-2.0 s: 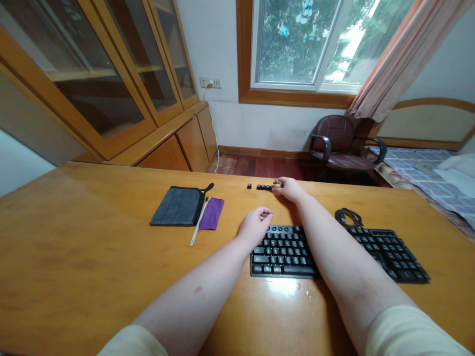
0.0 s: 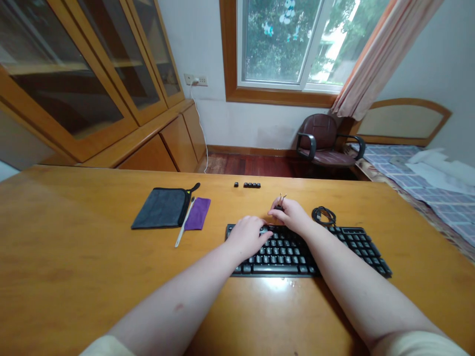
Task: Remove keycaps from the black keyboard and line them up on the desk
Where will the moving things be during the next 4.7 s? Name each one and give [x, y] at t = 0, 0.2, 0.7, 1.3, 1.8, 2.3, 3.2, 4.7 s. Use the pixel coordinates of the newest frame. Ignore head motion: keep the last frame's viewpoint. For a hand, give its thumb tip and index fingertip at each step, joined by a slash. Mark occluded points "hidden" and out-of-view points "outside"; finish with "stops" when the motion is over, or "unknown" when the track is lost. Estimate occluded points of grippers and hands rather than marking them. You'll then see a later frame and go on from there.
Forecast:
wire keycap puller: [280, 207] [277, 209] [278, 209] [274, 214] [275, 215] [274, 215] [277, 213] [288, 203]
right hand: [269, 211]/[273, 212] [267, 215]/[270, 217] [267, 215]/[272, 218] [265, 217]/[271, 222] [263, 222]/[267, 224] [263, 225]/[267, 226] [266, 216]/[272, 222] [277, 201]/[281, 213]

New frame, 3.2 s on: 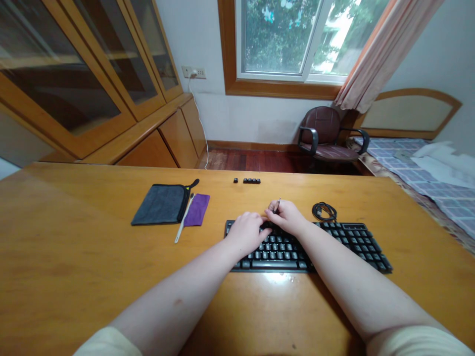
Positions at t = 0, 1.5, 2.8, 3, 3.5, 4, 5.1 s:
wire keycap puller: [276, 209] [287, 199] [281, 201] [281, 201] [280, 203] [279, 204] [284, 199]
black keycap: hidden [271, 215] [264, 214] [264, 214] [265, 216] [265, 217] [261, 213]
left hand: [270, 230]/[267, 224] [271, 231]/[267, 223] [264, 220]/[265, 214] [263, 219]/[266, 214] [263, 220]/[266, 213] [266, 224]/[267, 209] [265, 218]/[262, 211]
right hand: [265, 212]/[271, 218] [277, 197]/[281, 208] [268, 201]/[271, 209] [268, 202]/[270, 210] [266, 203]/[268, 212] [267, 205]/[268, 212] [273, 198]/[267, 201]

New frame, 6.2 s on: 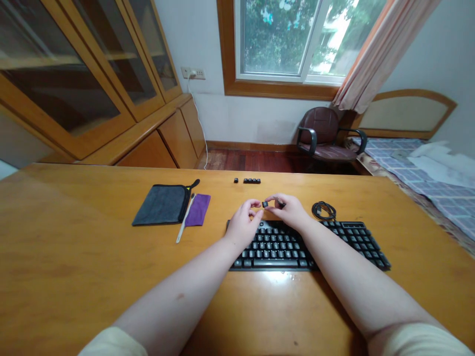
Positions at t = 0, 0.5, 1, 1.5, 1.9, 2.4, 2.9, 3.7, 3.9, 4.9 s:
wire keycap puller: [278, 204] [275, 173] [276, 175] [272, 177] [271, 177] [272, 175] [272, 176] [273, 175] [272, 176] [275, 172]
black keycap: [265, 204] [268, 177] [269, 181] stops
left hand: [260, 213]/[260, 206] [262, 216]/[264, 214] [262, 217]/[265, 214] [262, 217]/[264, 214] [262, 217]/[265, 214] [262, 217]/[265, 214] [262, 217]/[265, 214] [261, 217]/[265, 214] [262, 217]/[265, 214] [268, 225]/[269, 221]
right hand: [267, 208]/[266, 202] [270, 180]/[271, 176] [271, 184]/[272, 181] [266, 184]/[268, 181] [266, 183]/[268, 181] [267, 183]/[269, 181] [268, 183]/[270, 181] [268, 181]/[270, 179] [268, 183]/[269, 181] [271, 175]/[273, 175]

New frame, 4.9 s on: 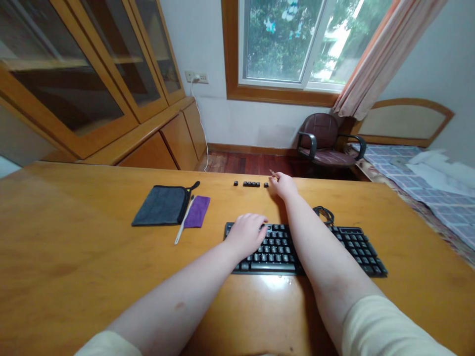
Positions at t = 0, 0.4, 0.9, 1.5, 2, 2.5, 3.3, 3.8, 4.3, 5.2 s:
black keyboard: [299, 249] [287, 245] [287, 249] stops
wire keycap puller: [275, 175] [276, 168] [276, 168] [279, 205] [272, 214] [271, 216] [272, 217] [273, 216] [273, 216] [284, 202]
left hand: [266, 228]/[267, 224] [281, 252]/[278, 230] [280, 253]/[275, 224] [285, 256]/[278, 228] stops
right hand: [271, 178]/[273, 178] [272, 170]/[273, 173] [271, 165]/[268, 171] [267, 207]/[271, 216] [258, 220]/[265, 225] [259, 226]/[261, 228] [260, 228]/[261, 228] [262, 220]/[267, 226] [263, 219]/[268, 226] [271, 201]/[275, 211]

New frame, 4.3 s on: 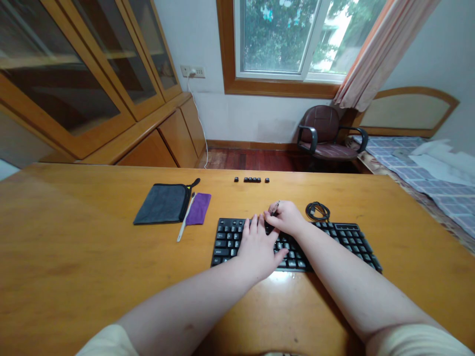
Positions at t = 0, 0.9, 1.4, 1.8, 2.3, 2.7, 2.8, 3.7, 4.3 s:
wire keycap puller: [275, 211] [285, 196] [285, 195] [281, 199] [278, 201] [278, 201] [277, 202] [279, 206] [282, 207]
black keycap: hidden [271, 211] [268, 214] [265, 212] [262, 211] [264, 213] [263, 214] [261, 211] [262, 210]
left hand: [287, 250]/[280, 224] [287, 250]/[280, 223] [267, 220]/[261, 208] [265, 217]/[265, 211] [264, 216]/[261, 210] [266, 217]/[263, 212] [265, 216]/[264, 212] [260, 213]/[260, 209] [259, 213]/[257, 207]
right hand: [265, 214]/[270, 221] [273, 196]/[276, 206] [275, 193]/[273, 207] [271, 200]/[268, 209] [268, 204]/[265, 209] [268, 207]/[267, 211] [267, 209]/[268, 213] [268, 211]/[266, 213] [270, 210]/[267, 206]

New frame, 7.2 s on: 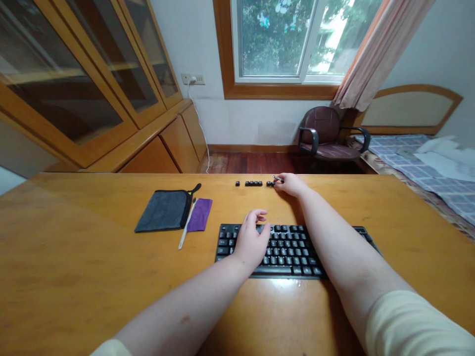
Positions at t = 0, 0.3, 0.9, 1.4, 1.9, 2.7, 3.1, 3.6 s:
wire keycap puller: [279, 180] [279, 180] [276, 180] [277, 180] [277, 180] [313, 171] [292, 207] [284, 213]
left hand: [266, 224]/[265, 214] [266, 224]/[266, 214] [266, 224]/[266, 214] [266, 224]/[266, 214] [266, 224]/[266, 214] [275, 233]/[282, 227] [291, 256]/[294, 235] [291, 254]/[292, 231]
right hand: [276, 187]/[276, 182] [276, 186]/[276, 182] [271, 185]/[271, 179] [273, 186]/[273, 181] [274, 186]/[274, 182] [319, 157]/[298, 171] [279, 209]/[283, 217] [271, 220]/[276, 225]

